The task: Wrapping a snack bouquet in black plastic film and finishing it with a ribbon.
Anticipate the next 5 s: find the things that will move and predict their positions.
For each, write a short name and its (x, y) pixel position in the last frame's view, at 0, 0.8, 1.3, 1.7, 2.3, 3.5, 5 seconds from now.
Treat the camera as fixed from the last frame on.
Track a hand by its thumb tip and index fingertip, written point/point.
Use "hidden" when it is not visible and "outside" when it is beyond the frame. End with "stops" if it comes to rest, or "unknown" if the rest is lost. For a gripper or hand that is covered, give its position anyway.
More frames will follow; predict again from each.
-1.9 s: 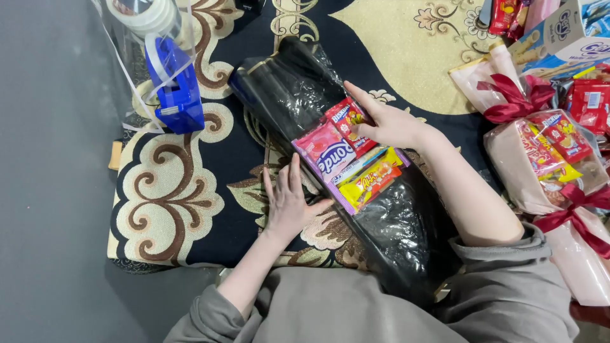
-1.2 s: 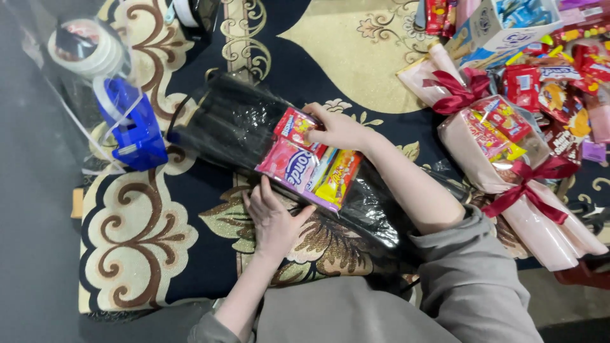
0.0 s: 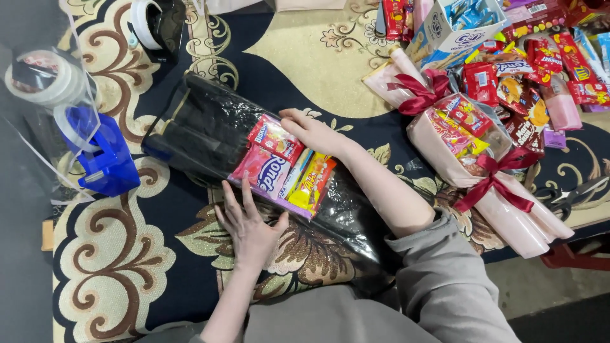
pink snack bouquet with red bows: (459, 136) (459, 136) (457, 138) (450, 154) (458, 153) stops
right hand: (283, 122)/(281, 115) (429, 80)/(423, 73) (476, 95)/(479, 103) (478, 103)/(471, 113) (483, 94)/(501, 96) (501, 104)/(496, 89) (496, 83)/(513, 81)

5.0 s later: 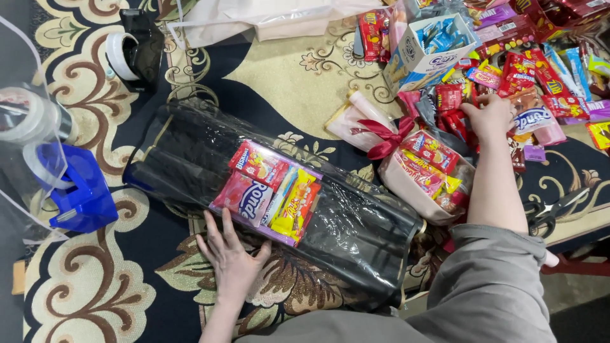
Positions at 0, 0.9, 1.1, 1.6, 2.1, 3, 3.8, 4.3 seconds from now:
red Biskuat packet: (449, 98) (449, 98) (449, 98) (450, 100) (447, 99) hidden (461, 90) (457, 94)
right hand: (460, 105)/(476, 103) (499, 111)/(502, 113) (499, 106)/(494, 92) (459, 103)/(453, 93) (451, 122)/(439, 119) (446, 110)/(445, 91) (454, 101)/(454, 106) (476, 164)/(495, 113)

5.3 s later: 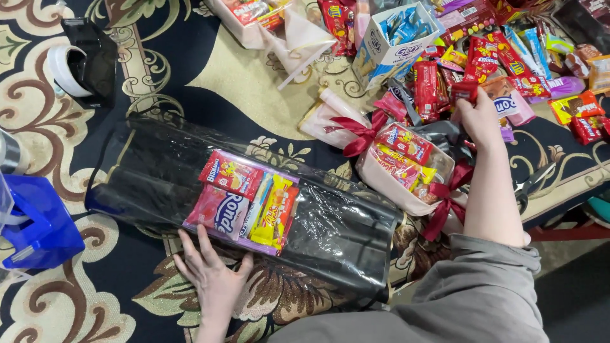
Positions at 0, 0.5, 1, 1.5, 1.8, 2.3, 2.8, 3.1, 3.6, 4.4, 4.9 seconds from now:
pink jelly candy packet: hidden (464, 107) (439, 103) (380, 125) (306, 149) (414, 110) (421, 106) (426, 103) stops
brown Ronde snack packet: (501, 99) (501, 99) (501, 99) (501, 99) (501, 99) (501, 99) (501, 99) (486, 99) (484, 88) (466, 92) (466, 92)
red Choco Stix packet: hidden hidden hidden hidden hidden hidden hidden (472, 119) (446, 107) (482, 116) (485, 125)
right hand: (462, 103)/(459, 92) (480, 95)/(482, 85) (469, 84)/(470, 86) (437, 94)/(442, 95) (391, 121)/(392, 109) (462, 98)/(463, 91) (411, 100)/(406, 97) (499, 115)/(507, 115) (460, 119)/(465, 107) (495, 121)/(515, 110) (441, 85)/(442, 84)

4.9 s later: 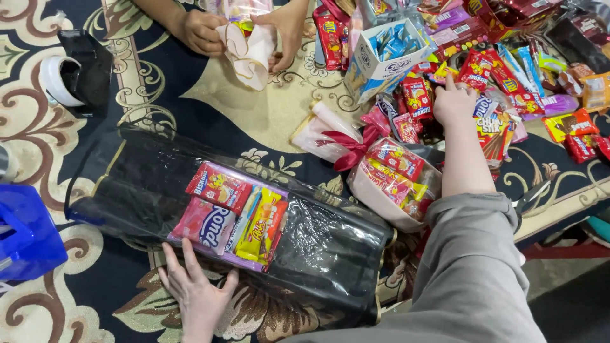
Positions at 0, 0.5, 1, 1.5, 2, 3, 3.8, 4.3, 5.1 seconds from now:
clear plastic film with black border: (231, 219) (231, 219) (231, 219) (213, 239) (226, 198) (222, 191) (220, 186) stops
blue and pink jelly gum packet: hidden (444, 75) (379, 151) outside outside (230, 238) (233, 234) (224, 235) (230, 236)
left hand: (234, 274)/(184, 242) (235, 271)/(183, 239) (275, 294)/(281, 279) (257, 242)/(257, 231) (214, 210)/(213, 200) (251, 285)/(241, 263) (227, 260)/(235, 249) (208, 259)/(213, 247) (229, 269)/(224, 250)
right hand: (436, 94)/(437, 93) (450, 76)/(467, 54) (392, 146)/(383, 136) outside (248, 231)/(238, 222) (267, 238)/(250, 216) (258, 215)/(260, 206) (260, 223)/(252, 220) (256, 213)/(247, 211)

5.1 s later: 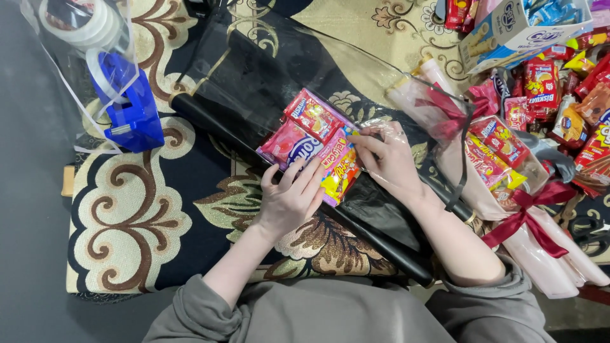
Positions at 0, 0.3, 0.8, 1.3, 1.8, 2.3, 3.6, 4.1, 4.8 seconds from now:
clear plastic film with black border: (338, 103) (338, 103) (349, 89) (345, 81) stops
small strip of clear tape: hidden hidden hidden hidden hidden hidden (151, 135) (158, 139) (350, 152)
left hand: (322, 185)/(324, 166) (323, 188)/(326, 170) (315, 165)/(314, 145) (325, 186)/(323, 160) (136, 148)/(95, 123) (161, 135)/(116, 123) (171, 131)/(130, 120) (168, 134)/(121, 122) (292, 170)/(304, 153)
right hand: (358, 144)/(351, 139) (351, 165)/(350, 141) (413, 133)/(399, 126) (406, 133)/(377, 152) (259, 157)/(253, 158) (155, 115)/(152, 109) (157, 145)/(163, 144) (165, 151)/(170, 147) (353, 155)/(352, 155)

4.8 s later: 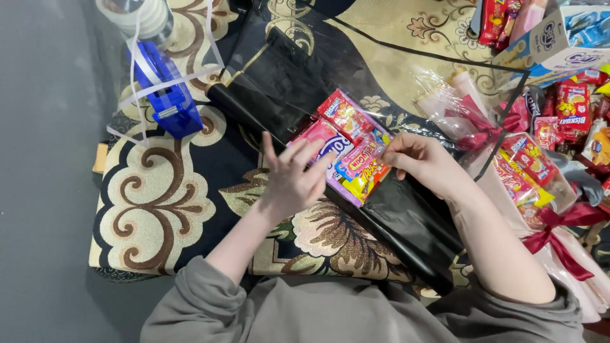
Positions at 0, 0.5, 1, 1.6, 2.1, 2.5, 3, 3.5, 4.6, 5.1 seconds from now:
clear plastic film with black border: (376, 88) (376, 88) (376, 88) (376, 88) (376, 88) (376, 88) (376, 88) (373, 143) (341, 161) (345, 157)
small strip of clear tape: (381, 156) (362, 148) (365, 141) (361, 146) (360, 147) hidden hidden hidden hidden hidden
left hand: (321, 168)/(336, 153) (353, 144)/(348, 144) (362, 132)/(354, 133) (357, 136)/(350, 135) (356, 140)/(351, 137) (357, 137)/(354, 135) (353, 125)/(361, 113) (266, 108)/(273, 92) (341, 193)/(306, 160) (289, 178)/(256, 157)
right hand: (385, 159)/(383, 159) (374, 164)/(371, 163) (375, 151)/(374, 144) (366, 156)/(374, 154) (379, 165)/(371, 158) (400, 158)/(399, 145) (417, 146)/(415, 143) (409, 229)/(404, 213) (367, 117)/(360, 90) (389, 116)/(392, 105)

